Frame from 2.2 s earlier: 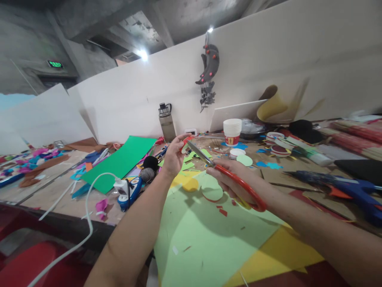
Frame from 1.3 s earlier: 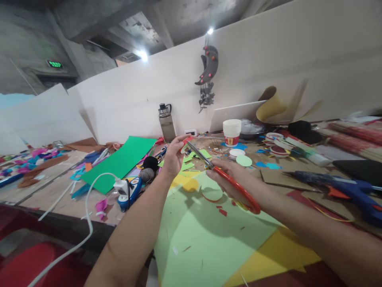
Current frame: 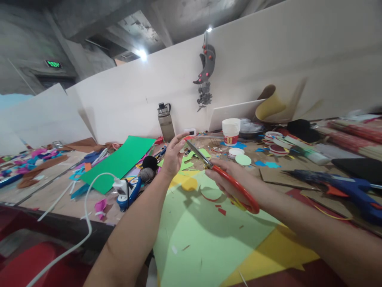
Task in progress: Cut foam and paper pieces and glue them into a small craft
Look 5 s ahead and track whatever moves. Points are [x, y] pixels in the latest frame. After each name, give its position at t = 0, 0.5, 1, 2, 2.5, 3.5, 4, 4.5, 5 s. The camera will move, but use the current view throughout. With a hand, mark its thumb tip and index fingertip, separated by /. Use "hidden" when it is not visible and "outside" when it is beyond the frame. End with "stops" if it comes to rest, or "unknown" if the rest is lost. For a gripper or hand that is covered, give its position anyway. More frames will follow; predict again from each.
red-handled scissors: [220, 171] [221, 165] [220, 163] [221, 163] [220, 161] stops
round red-rimmed piece with green face: [184, 142] [180, 147] [180, 148] [183, 150] [182, 149] [183, 151] [183, 151] [183, 152] [181, 150]
left hand: [186, 140]/[188, 133] [175, 132]/[184, 141] [177, 133]/[181, 141] [181, 134]/[188, 143] [182, 132]/[187, 142] [185, 136]/[190, 144] [184, 136]/[188, 144] [185, 136]/[190, 144] [183, 135]/[188, 142]
right hand: [203, 175]/[211, 177] [220, 164]/[214, 153] [221, 166]/[214, 154] [223, 164]/[215, 151] stops

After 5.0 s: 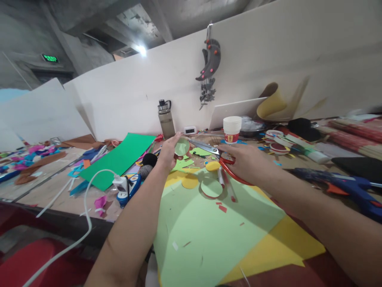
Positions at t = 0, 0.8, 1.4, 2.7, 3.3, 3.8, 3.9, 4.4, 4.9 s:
round red-rimmed piece with green face: [181, 147] [185, 149] [185, 148] [183, 136] [187, 138] [187, 137] [187, 137] [184, 138] [183, 135]
left hand: [184, 131]/[189, 140] [186, 133]/[191, 140] [185, 132]/[190, 142] [185, 134]/[189, 131] [192, 137]/[194, 129] [192, 137]/[193, 129] [192, 137]/[193, 129] [189, 135]/[193, 131] [184, 133]/[188, 130]
right hand: [224, 159]/[216, 148] [225, 158]/[218, 147] [230, 158]/[217, 148] [215, 165]/[215, 168] [212, 164]/[219, 172] [215, 164]/[216, 169] [214, 164]/[216, 169] [211, 165]/[212, 164] [211, 165]/[212, 163]

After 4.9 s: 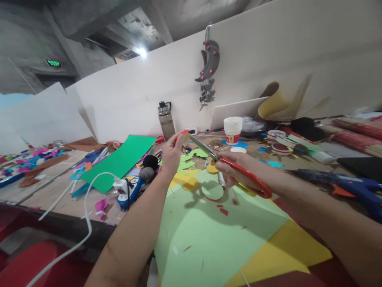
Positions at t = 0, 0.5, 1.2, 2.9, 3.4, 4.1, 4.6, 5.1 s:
red-handled scissors: [224, 161] [231, 150] [230, 151] [229, 165] stops
round red-rimmed piece with green face: [183, 137] [206, 159] [206, 159] [189, 144] [205, 147] [209, 148] [207, 147] [195, 146]
round red-rimmed piece with green face: [212, 190] [212, 190] [212, 190] [212, 188] [215, 146] [215, 148] [214, 147] [195, 143]
left hand: [184, 134]/[187, 132] [212, 150]/[213, 151] [207, 157]/[211, 154] [182, 136]/[189, 134] [202, 142]/[208, 135] [212, 152]/[215, 134] [214, 155]/[212, 132] [192, 146]/[198, 133]
right hand: [211, 167]/[212, 165] [218, 156]/[219, 138] [215, 158]/[218, 144] [213, 195]/[202, 179] [216, 155]/[213, 138] [214, 156]/[214, 136] [217, 156]/[213, 137] [217, 152]/[215, 138]

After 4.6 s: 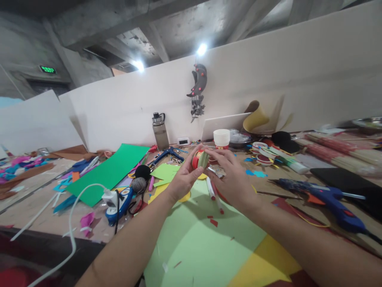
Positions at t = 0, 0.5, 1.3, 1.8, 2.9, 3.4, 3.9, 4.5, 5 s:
round red-rimmed piece with green face: [198, 159] [187, 158] [190, 164] [177, 156] [180, 153] [182, 154] [190, 158] [198, 160] [198, 160]
round red-rimmed piece with green face: [203, 160] [187, 155] [190, 160] [176, 153] [179, 150] [180, 151] [189, 155] [196, 157] [196, 157]
translucent pen with red ends: [219, 205] [219, 205] [219, 205] [219, 205] hidden [206, 187] [234, 164] stops
left hand: [204, 167]/[202, 145] [184, 157]/[190, 145] [188, 159]/[197, 154] [179, 151]/[179, 147] [177, 150]/[180, 145] [182, 154]/[180, 143] [189, 156]/[190, 149] [198, 160]/[198, 150] [199, 160]/[199, 150]
right hand: [207, 168]/[203, 150] [207, 163]/[206, 150] [205, 169]/[200, 158] [217, 161]/[217, 167] [205, 182]/[205, 187] [198, 189]/[205, 199] [211, 159]/[211, 158] stops

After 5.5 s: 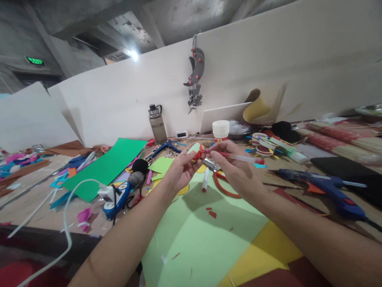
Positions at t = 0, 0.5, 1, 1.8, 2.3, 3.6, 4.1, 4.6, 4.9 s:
translucent pen with red ends: [235, 156] [235, 156] [231, 163] [231, 164] [231, 165] [238, 159] [237, 160] [238, 159] [241, 158]
left hand: [196, 152]/[197, 144] [196, 152]/[197, 145] [195, 150]/[195, 145] [195, 151]/[197, 148] [196, 150]/[198, 147] [197, 152]/[199, 149] [199, 152]/[199, 149] [199, 152]/[199, 148] [197, 153]/[191, 138]
right hand: [210, 151]/[210, 152] [211, 151]/[211, 153] [207, 157]/[205, 156] [207, 159]/[206, 158] [207, 160]/[206, 158] [212, 153]/[211, 154] [212, 153]/[211, 155] [212, 153]/[211, 155] [215, 151]/[214, 154]

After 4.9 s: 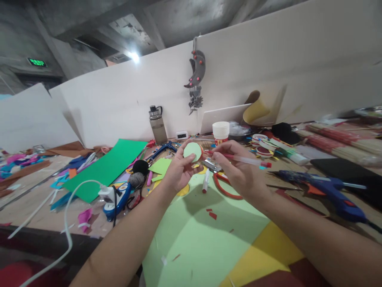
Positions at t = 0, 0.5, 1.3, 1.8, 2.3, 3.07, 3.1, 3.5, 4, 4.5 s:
round red-rimmed piece with green face: [193, 154] [202, 155] [197, 157] [198, 158] stops
round red-rimmed piece with green face: [192, 152] [202, 153] [197, 155] [198, 156] [198, 156] stops
translucent pen with red ends: [241, 159] [230, 161] [238, 156] [235, 158] [235, 158] [235, 158] [235, 158] [235, 158] [235, 158] [234, 162]
left hand: [198, 155]/[191, 139] [208, 163]/[202, 153] [201, 159]/[203, 153] [201, 159]/[205, 151] [202, 160]/[206, 152] [203, 160]/[207, 152] [203, 160]/[207, 152] [203, 161]/[207, 153] [204, 161]/[208, 153] [201, 162]/[207, 154]
right hand: [215, 152]/[214, 155] [208, 156]/[209, 145] [214, 149]/[211, 153] [209, 153]/[209, 155] [211, 153]/[211, 157] [211, 153]/[212, 158] [211, 153]/[212, 158] [211, 154]/[213, 160] [211, 153]/[213, 160] [208, 157]/[209, 162]

